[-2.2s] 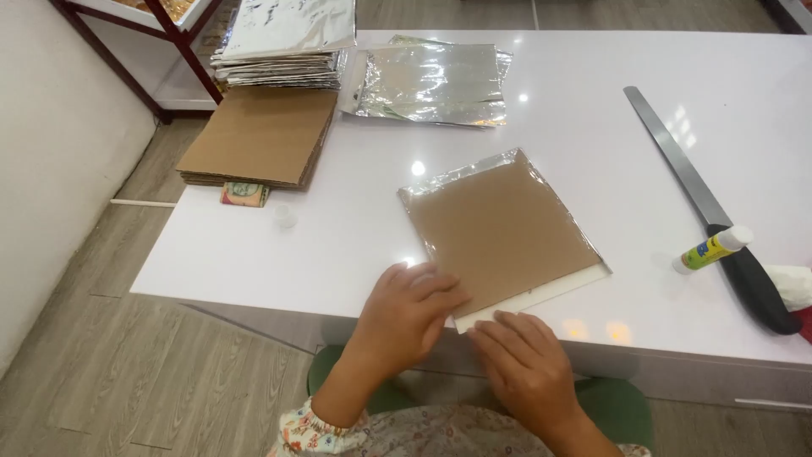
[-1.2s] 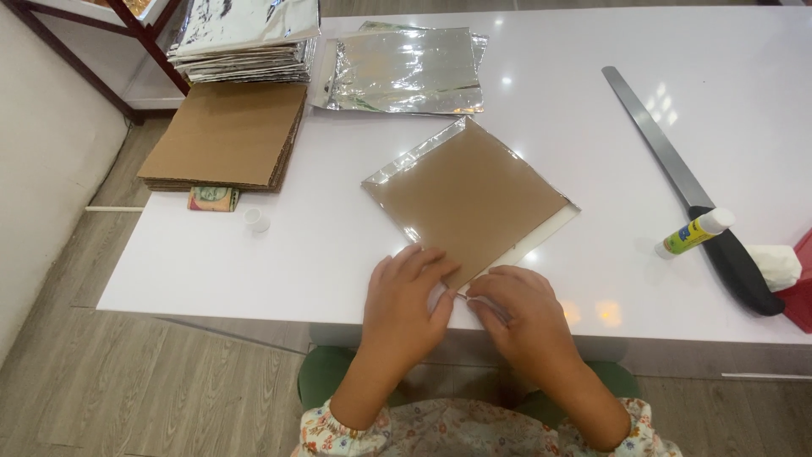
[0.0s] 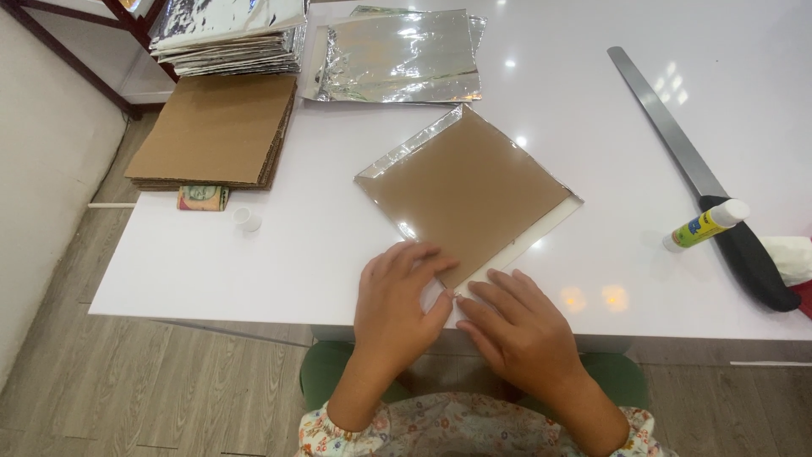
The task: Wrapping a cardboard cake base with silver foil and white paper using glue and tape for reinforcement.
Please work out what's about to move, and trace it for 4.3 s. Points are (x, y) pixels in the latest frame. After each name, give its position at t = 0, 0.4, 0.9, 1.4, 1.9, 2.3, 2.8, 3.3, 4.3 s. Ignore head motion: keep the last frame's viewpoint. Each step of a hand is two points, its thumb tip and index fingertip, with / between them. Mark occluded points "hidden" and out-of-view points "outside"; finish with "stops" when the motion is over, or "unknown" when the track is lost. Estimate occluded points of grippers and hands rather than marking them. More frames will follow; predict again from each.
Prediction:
foil-wrapped square cardboard cake base: (466, 199) (465, 198) (467, 196) (489, 236) (487, 234) (484, 236) (480, 234) (478, 221) (479, 223)
left hand: (449, 289)/(452, 266) (448, 290)/(453, 265) (451, 289)/(453, 265) (437, 339)/(437, 319) (437, 336)/(438, 339) (437, 336)/(438, 339) (444, 335)/(446, 336) (457, 330)/(454, 324) (454, 333)/(454, 328)
right hand: (463, 320)/(464, 302) (457, 320)/(463, 297) (456, 315)/(467, 299) (471, 366)/(478, 347) (455, 352)/(462, 342) (460, 353)/(466, 351) (471, 358)/(472, 347) (472, 341)/(471, 330) (471, 344)/(473, 335)

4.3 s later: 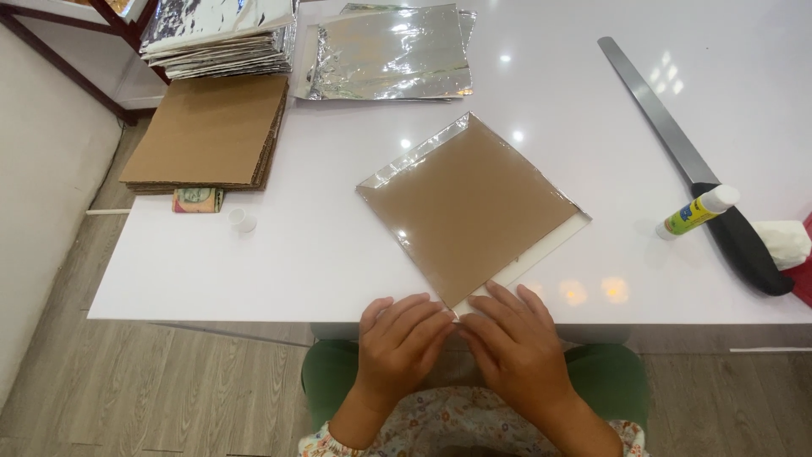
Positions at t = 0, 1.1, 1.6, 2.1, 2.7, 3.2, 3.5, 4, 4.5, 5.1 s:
foil-wrapped square cardboard cake base: (469, 212) (468, 210) (470, 209) (471, 209) (468, 209) (476, 207) (477, 207) (475, 208) (477, 208) (449, 212)
left hand: (448, 321)/(447, 317) (446, 311)/(446, 304) (452, 309)/(451, 308) (450, 318)/(450, 314) (451, 310)/(450, 307) (451, 311)/(451, 306) (449, 321)/(455, 307) (444, 320)/(455, 309) (451, 320)/(465, 304) (415, 308)/(392, 290)
right hand: (465, 332)/(467, 322) (463, 322)/(468, 327) (469, 330)/(464, 326) (470, 315)/(471, 314) (464, 310)/(472, 309) (477, 326)/(469, 311) (476, 328)/(472, 311) (477, 325)/(468, 311) (475, 326)/(472, 310) (556, 307)/(548, 270)

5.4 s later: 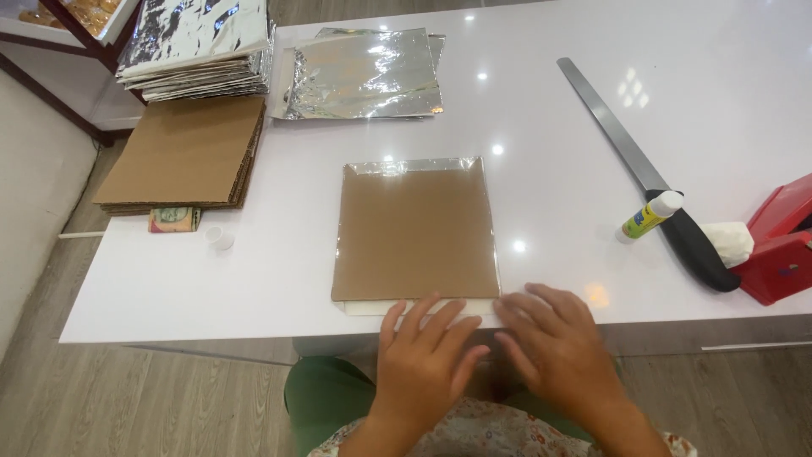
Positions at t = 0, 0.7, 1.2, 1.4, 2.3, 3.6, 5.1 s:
foil-wrapped square cardboard cake base: (416, 234) (417, 243) (412, 237) (412, 237) (407, 232) (429, 252) (441, 231)
left hand: (481, 342)/(473, 325) (481, 337)/(479, 328) (462, 333)/(463, 333) (467, 336)/(461, 331) (458, 325)/(449, 318) (358, 343)/(353, 337) (406, 303)/(402, 306)
right hand: (501, 336)/(499, 308) (514, 341)/(502, 339) (484, 340)/(478, 336) (482, 338)/(475, 330) (466, 322)/(465, 318) (521, 327)/(523, 322) (521, 295)/(521, 298)

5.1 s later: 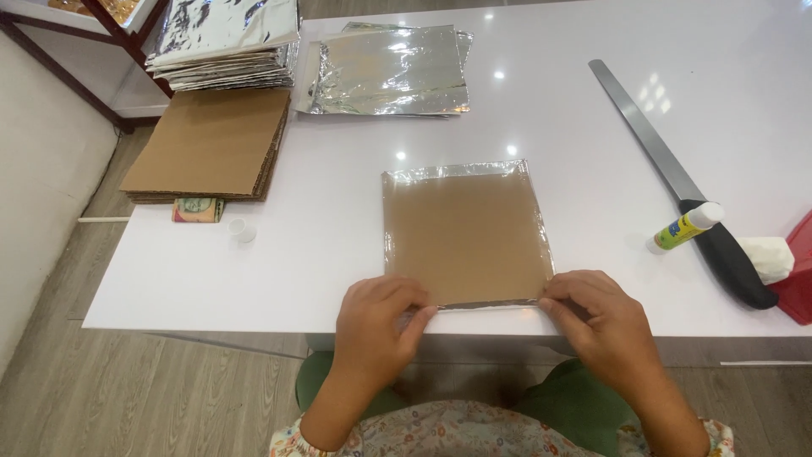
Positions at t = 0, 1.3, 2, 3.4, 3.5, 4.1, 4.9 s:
left hand: (430, 307)/(425, 309) (428, 290)/(421, 288) (401, 295)/(395, 295) (448, 294)/(446, 248) stops
right hand: (547, 303)/(546, 306) (456, 358)/(470, 288) (461, 353)/(472, 286) (469, 362)/(476, 283) (466, 364)/(477, 286) (478, 350)/(512, 248) (512, 161)/(500, 158)

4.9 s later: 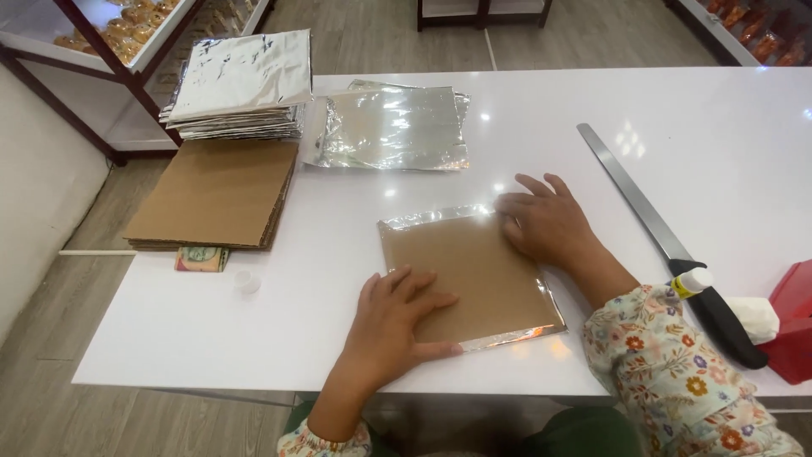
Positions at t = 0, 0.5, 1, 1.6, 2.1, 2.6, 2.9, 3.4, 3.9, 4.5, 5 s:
foil-wrapped square cardboard cake base: (467, 277) (468, 279) (476, 271) (487, 250) (485, 249) (486, 246) (487, 246) (488, 244) stops
strip of clear tape: hidden hidden hidden outside outside outside outside outside (755, 391) (768, 410) (766, 409)
left hand: (459, 349)/(453, 300) (461, 348)/(453, 302) (514, 330)/(478, 300) (520, 305)/(492, 266) (526, 300)/(491, 263) (528, 300)/(490, 262) (527, 299)/(489, 261) (526, 298)/(489, 263) (565, 307)/(554, 264) outside outside
right hand: (512, 216)/(500, 213) (544, 211)/(546, 163) outside outside outside outside outside outside (691, 447)/(677, 433) (695, 453)/(680, 445) (699, 456)/(687, 446)

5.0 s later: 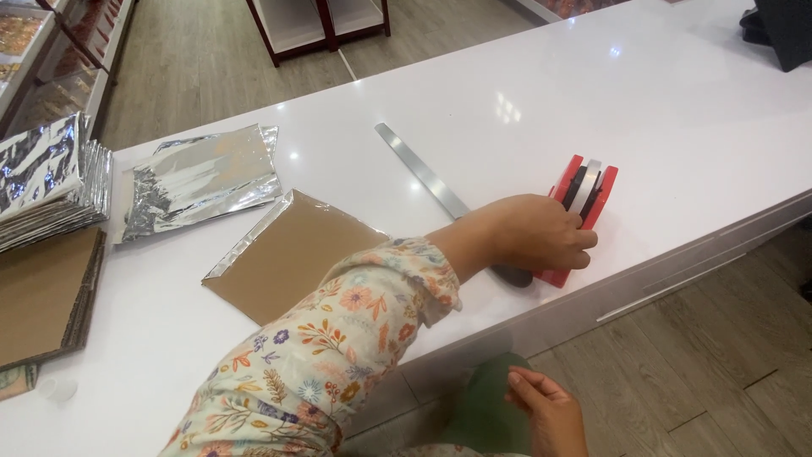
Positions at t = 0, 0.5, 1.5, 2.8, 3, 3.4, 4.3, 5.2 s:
foil-wrapped square cardboard cake base: (294, 255) (294, 255) (294, 255) (283, 319) (247, 357) (266, 358) (310, 334) (310, 335)
strip of clear tape: (539, 315) (535, 315) (527, 342) (406, 375) (354, 438) (331, 447) outside (343, 421)
left hand: (548, 248)/(565, 252) (545, 242)/(551, 250) (517, 272)/(524, 276) (304, 388)/(319, 362) outside/(261, 454) outside outside outside
right hand: (515, 372)/(511, 368) (513, 375)/(511, 369) (530, 392)/(527, 388) (502, 379)/(498, 366) (446, 423)/(446, 418) (387, 378)/(356, 353) (387, 431)/(390, 439) (417, 387)/(413, 384)

